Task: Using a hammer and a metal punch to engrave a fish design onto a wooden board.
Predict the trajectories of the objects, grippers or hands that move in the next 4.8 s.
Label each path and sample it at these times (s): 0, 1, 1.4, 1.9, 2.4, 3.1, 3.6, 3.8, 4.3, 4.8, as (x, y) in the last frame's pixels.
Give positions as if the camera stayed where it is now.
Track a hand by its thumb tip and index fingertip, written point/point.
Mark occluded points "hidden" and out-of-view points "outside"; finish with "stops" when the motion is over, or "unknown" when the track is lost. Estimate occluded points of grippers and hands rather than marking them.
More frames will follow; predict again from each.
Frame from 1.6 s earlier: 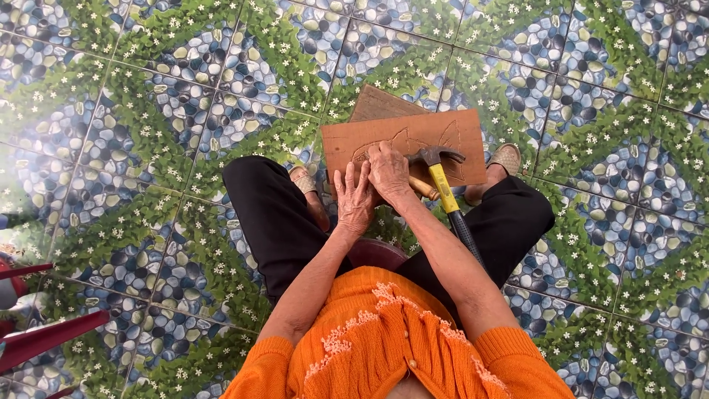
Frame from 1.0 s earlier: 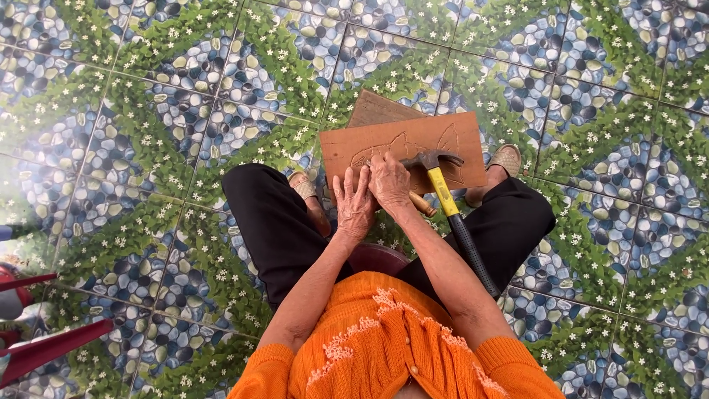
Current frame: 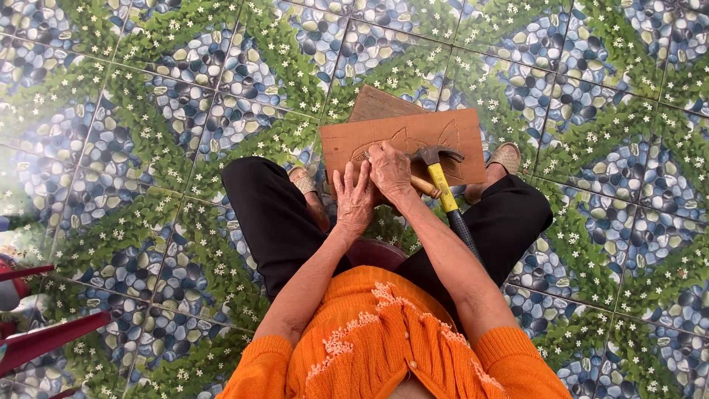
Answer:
wooden-handled metal carving chisel: (418, 183) (416, 201) (415, 192) (415, 187) (415, 198) (417, 193) (396, 147) (402, 150) (407, 160) (417, 174)
left hand: (370, 193)/(373, 171) (370, 192)/(370, 170) (371, 192)/(371, 170) (373, 192)/(374, 172) (369, 191)/(371, 170) (373, 191)/(372, 169) (379, 169)/(360, 139) (348, 149)/(327, 116) (378, 179)/(377, 141) (327, 177)/(333, 181)
right hand: (371, 157)/(374, 159) (375, 164)/(377, 166) (372, 158)/(373, 160) (369, 161)/(373, 159) (374, 163)/(376, 162) (373, 160)/(376, 163) (396, 150)/(399, 151) (402, 152)/(405, 152) (408, 160)/(410, 159) (407, 170)/(407, 168)

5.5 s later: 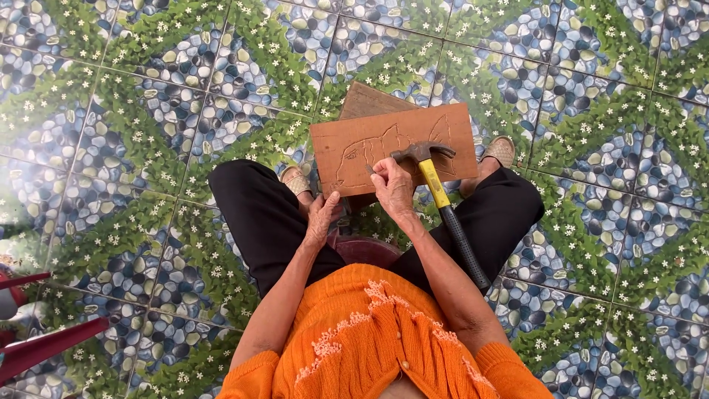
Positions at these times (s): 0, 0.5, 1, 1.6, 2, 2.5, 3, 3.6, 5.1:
wooden-handled metal carving chisel: (382, 177) (406, 199) (406, 195) (407, 188) (409, 180) (408, 180) (404, 193) (407, 194) (410, 175)
left hand: (337, 191)/(331, 189) (346, 178)/(332, 172) (345, 178)/(331, 175) (349, 176)/(334, 174) stops
right hand: (373, 175)/(375, 170) (365, 162)/(363, 156) (364, 160)/(361, 154) (364, 159)/(361, 156) (362, 156)/(360, 154) (363, 157)/(362, 158) (364, 161)/(363, 162) (366, 162)/(362, 161) (360, 156)/(360, 156)

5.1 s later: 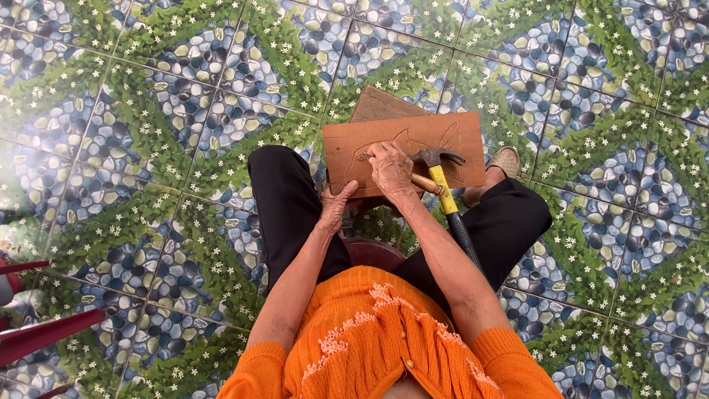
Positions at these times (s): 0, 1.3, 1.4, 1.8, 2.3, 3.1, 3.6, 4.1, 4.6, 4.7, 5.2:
wooden-handled metal carving chisel: (420, 181) (420, 181) (419, 182) (414, 193) (415, 196) (417, 182) (417, 177) (418, 187) (419, 192) (420, 187) (419, 186)

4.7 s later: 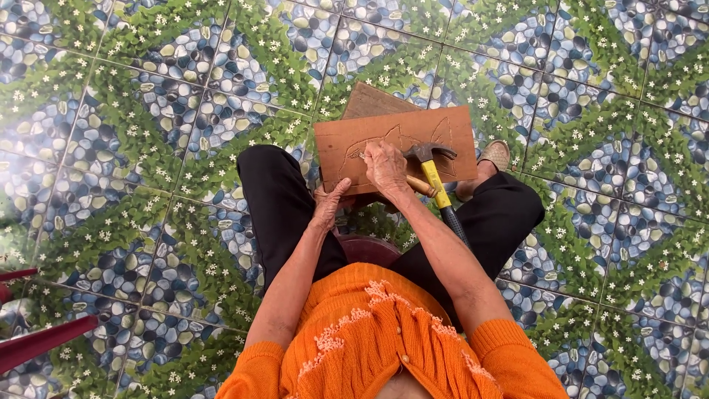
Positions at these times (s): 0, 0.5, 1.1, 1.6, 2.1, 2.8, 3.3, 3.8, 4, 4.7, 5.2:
left hand: (349, 178)/(342, 175) (350, 178)/(342, 174) (351, 178)/(343, 174) (352, 177)/(344, 174) (356, 181)/(332, 175) (361, 188)/(367, 171) (363, 190)/(369, 173) (375, 197)/(371, 172) stops

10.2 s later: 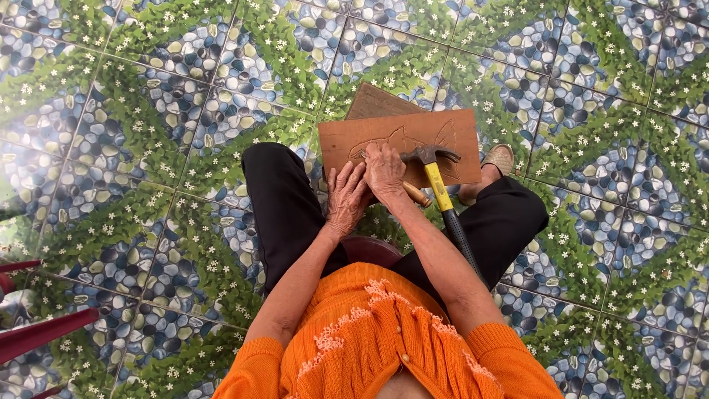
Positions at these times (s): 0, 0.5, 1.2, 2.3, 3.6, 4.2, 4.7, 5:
wooden-handled metal carving chisel: (410, 191) (409, 197) (414, 178) (409, 196) (404, 158) (405, 174) (410, 195) (408, 193)
left hand: (371, 193)/(370, 173) (371, 193)/(371, 176) (372, 193)/(370, 172) (372, 194)/(371, 176) (349, 143)/(339, 122) (360, 180)/(327, 154) stops
right hand: (368, 161)/(371, 160) (368, 163)/(371, 162) (368, 158)/(368, 156) (366, 165)/(368, 163) (407, 154)/(406, 151) (378, 158)/(376, 153) (366, 161)/(363, 157) (364, 162)/(361, 158)

